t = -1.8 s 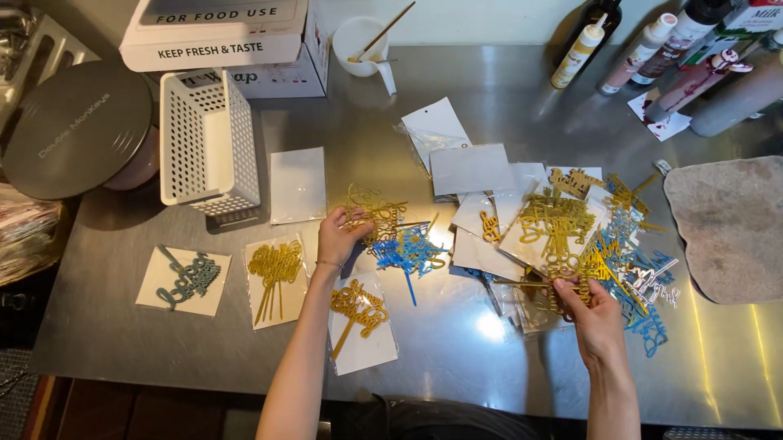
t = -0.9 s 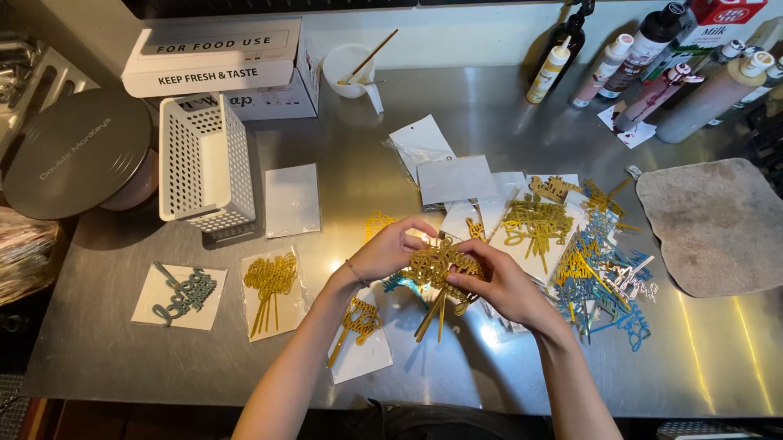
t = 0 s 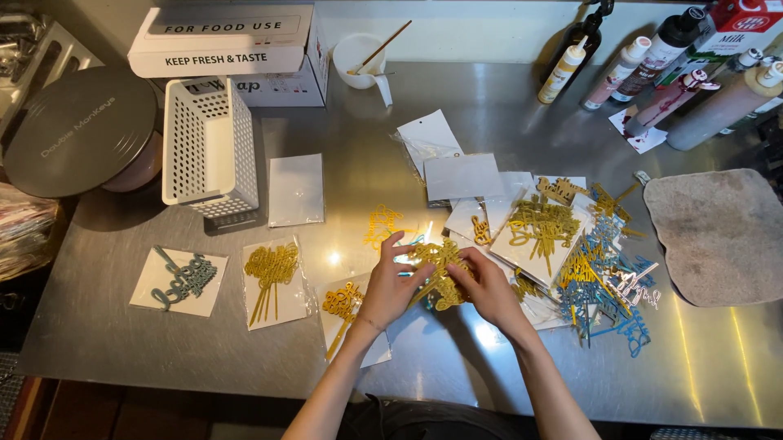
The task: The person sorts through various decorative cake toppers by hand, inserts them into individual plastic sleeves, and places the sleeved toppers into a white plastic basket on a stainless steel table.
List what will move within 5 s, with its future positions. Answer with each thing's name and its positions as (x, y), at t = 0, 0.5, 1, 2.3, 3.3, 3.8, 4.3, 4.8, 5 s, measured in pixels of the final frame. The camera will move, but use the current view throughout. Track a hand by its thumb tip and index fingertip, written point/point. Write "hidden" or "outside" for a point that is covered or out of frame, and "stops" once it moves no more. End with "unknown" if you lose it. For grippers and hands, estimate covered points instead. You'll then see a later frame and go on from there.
bunch of gold cake toppers: (438, 269) (448, 281) (483, 263) (486, 262) (491, 255) stops
gold script cake topper: (384, 226) (384, 226) (384, 221) (364, 208) (369, 197) (370, 195) (376, 196) (373, 198) (366, 187)
left hand: (434, 268)/(402, 236) (415, 300)/(420, 295) (390, 254)/(370, 210) (404, 210)/(402, 210) (383, 219)/(340, 199) (379, 218)/(337, 199) (379, 221)/(345, 202) (379, 222)/(344, 204) (372, 209)/(347, 199)
right hand: (444, 273)/(451, 264) (453, 284)/(456, 294) (487, 268)/(486, 267) (492, 270)/(491, 265) (493, 260)/(493, 267) (492, 261)/(496, 271) (492, 259)/(491, 256) stops

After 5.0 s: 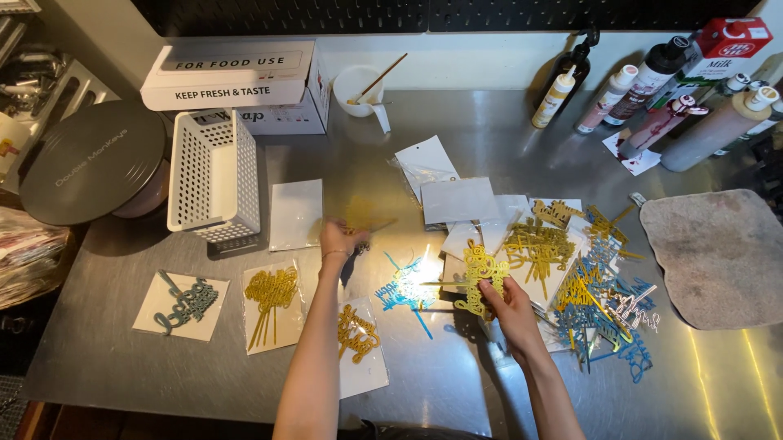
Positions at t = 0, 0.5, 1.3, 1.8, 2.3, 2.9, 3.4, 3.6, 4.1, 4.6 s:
bunch of gold cake toppers: (481, 279) (431, 281) (420, 282) (419, 297) (406, 304) (427, 287) (451, 274) (461, 267) (478, 264) (474, 259)
gold script cake topper: (361, 214) (410, 272) hidden hidden hidden hidden hidden hidden hidden hidden
clear sleeve with white card: (296, 214) (296, 214) (296, 214) (296, 214) (296, 214) (296, 214) (323, 222) (353, 245) (419, 253) (423, 268)
left hand: (369, 234)/(344, 224) (403, 266)/(416, 253) (411, 288)/(416, 283) (408, 290)/(405, 263) (388, 295)/(397, 268) (287, 268)/(313, 231) (311, 238)/(314, 237) (344, 256)/(333, 245) (429, 275)/(424, 263) (466, 305)/(446, 264)
right hand: (487, 288)/(487, 285) (436, 288)/(433, 264) (419, 291)/(434, 262) (437, 287)/(420, 287) (419, 298)/(404, 296) (427, 290)/(419, 286) (441, 280)/(442, 279) (458, 272)/(459, 270) (470, 270)/(481, 287) (465, 267)/(477, 264)

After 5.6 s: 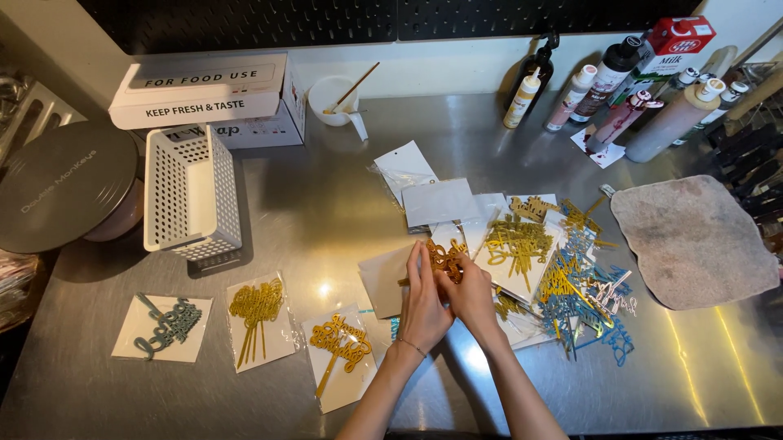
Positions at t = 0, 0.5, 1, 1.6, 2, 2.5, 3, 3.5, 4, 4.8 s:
bunch of gold cake toppers: (447, 260) (428, 252) (419, 254) (418, 267) (429, 260) (433, 261) (431, 268) (407, 289) (393, 294) (275, 324)
clear sleeve with white card: (391, 280) (379, 256) (377, 246) (365, 271) (394, 296) (400, 295) (405, 293) (401, 302) (398, 286) (275, 325)
left hand: (455, 299)/(424, 245) (422, 279)/(412, 230) (411, 266)/(406, 231) (395, 264)/(381, 212) (400, 257)/(393, 240) (389, 248)/(392, 242) (386, 253)/(391, 245) (400, 255)/(409, 252) (393, 240)/(403, 235) (237, 315)/(241, 315)
right hand: (438, 273)/(448, 268) (425, 262)/(430, 273) (421, 268)/(423, 279) (433, 271)/(434, 281) (440, 246)/(429, 223) (452, 243)/(435, 222) (440, 253)/(436, 232) (422, 273)/(416, 272) (412, 275)/(406, 264) (389, 301)/(387, 288)

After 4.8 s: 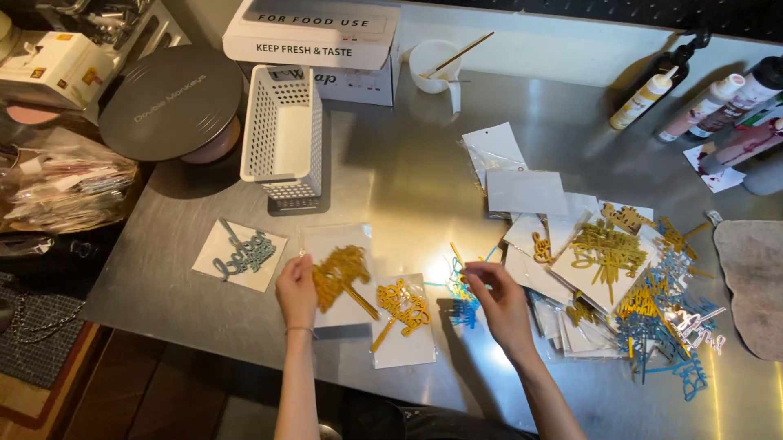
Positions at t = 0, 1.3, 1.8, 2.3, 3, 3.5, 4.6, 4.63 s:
bunch of gold cake toppers: (340, 275) (328, 253) hidden hidden hidden hidden hidden hidden
clear sleeve with white card: (340, 276) (331, 254) hidden hidden hidden hidden hidden hidden
sleeved gold birthday topper: (403, 320) (384, 331) (328, 245) stops
sleeve of gold glitter toppers: hidden (381, 341) (324, 254) (324, 257) hidden hidden hidden hidden
sleeved gold birthday topper: hidden hidden hidden hidden hidden (575, 227) (437, 348) (425, 343)
left hand: (310, 258)/(311, 259) (367, 343)/(362, 315) (343, 391)/(365, 393) outside outside (494, 244)/(521, 263) (440, 314)/(444, 302) (427, 302)/(424, 288)
right hand: (468, 278)/(467, 265) (401, 339)/(403, 343) (343, 244)/(360, 246) (432, 203)/(447, 201) (530, 227)/(549, 215) (580, 265)/(585, 246) (554, 282)/(554, 274) (561, 282)/(563, 273)

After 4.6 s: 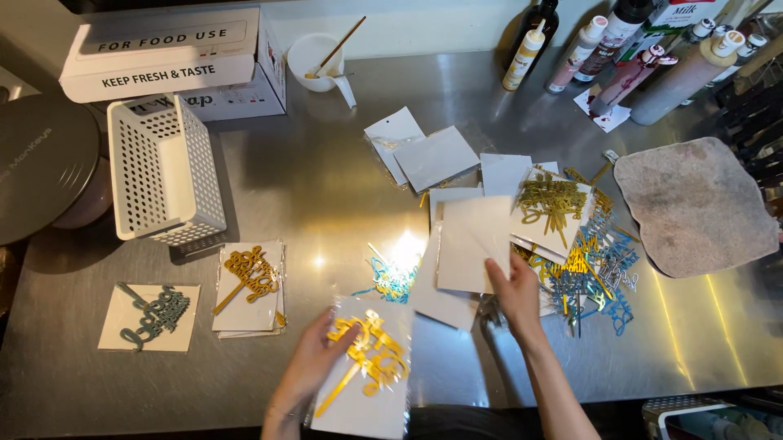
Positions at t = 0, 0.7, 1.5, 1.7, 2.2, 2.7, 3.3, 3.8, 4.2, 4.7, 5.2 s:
sleeved gold birthday topper: (365, 364) (239, 296) stops
clear sleeve with white card: (473, 243) (466, 264) (473, 296) (383, 346) (316, 197) (326, 210) stops
large sleeve with white card: (440, 293) (440, 293) (440, 293) (440, 293) (525, 270) (469, 319) (475, 314) (479, 324) stops
clear sleeve with white card and flap: (436, 159) (436, 159) (436, 159) (436, 159) (436, 159) (436, 159) (442, 109) (420, 131) stops
gold Happy Birthday topper: hidden hidden hidden hidden hidden hidden (431, 161) (435, 164) (432, 176) (390, 206) (338, 262)
small pile of blue and gold toppers: (391, 279) (391, 279) (391, 279) (391, 279) (391, 279) (391, 279) (391, 279) (391, 279) (391, 279) (391, 279) (428, 274)
left hand: (355, 323)/(353, 307) (264, 263)/(243, 258) (433, 317)/(421, 315) (399, 342)/(412, 329) (308, 215)/(307, 219) (475, 213)/(475, 210) (404, 131)/(407, 129) (403, 161)/(405, 158) (386, 158)/(384, 148) (379, 228)/(379, 230) (326, 304)/(330, 283)
right hand: (486, 263)/(488, 253) (509, 283)/(509, 270) (514, 295)/(492, 303) (498, 304)/(493, 281) (549, 279)/(566, 259) (478, 310)/(484, 274) (504, 282)/(508, 273) (437, 176)/(454, 141) (433, 195)/(453, 180) (404, 217)/(409, 201) (392, 298)/(392, 273)

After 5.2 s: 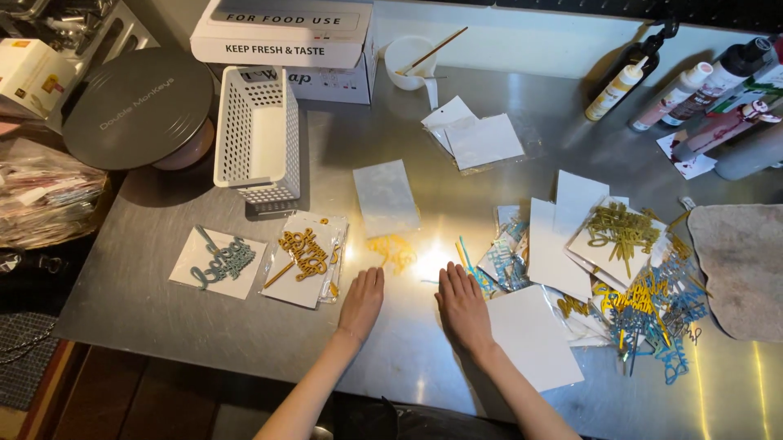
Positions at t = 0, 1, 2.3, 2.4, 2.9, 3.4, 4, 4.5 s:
bunch of gold cake toppers: hidden hidden (299, 253) (299, 253) (287, 253) (288, 250) (253, 284) (246, 291)
clear sleeve with white card: hidden hidden hidden (301, 260) (292, 255) (296, 251) (271, 279) (266, 290)
sleeved gold birthday topper: hidden hidden (286, 250) (248, 245) (298, 349) stops
gold Happy Birthday topper: (391, 251) (389, 309) (427, 270) (439, 275) (421, 264) (418, 249) (344, 215) (330, 228)
small pile of blue and gold toppers: (480, 279) (455, 286) hidden hidden hidden hidden hidden hidden
left hand: (372, 287)/(380, 269) (335, 332)/(339, 329) (274, 263)/(262, 253) (250, 261)/(241, 250) (281, 269)/(275, 262) (275, 252)/(274, 241) (223, 270)/(243, 250) (227, 277)/(245, 250)
right hand: (437, 295)/(442, 271) (390, 303)/(390, 300) (421, 275)/(441, 262) (432, 279)/(453, 268) (419, 266)/(443, 259) (417, 248)/(427, 235) (326, 213)/(329, 192) (288, 243)/(297, 199)

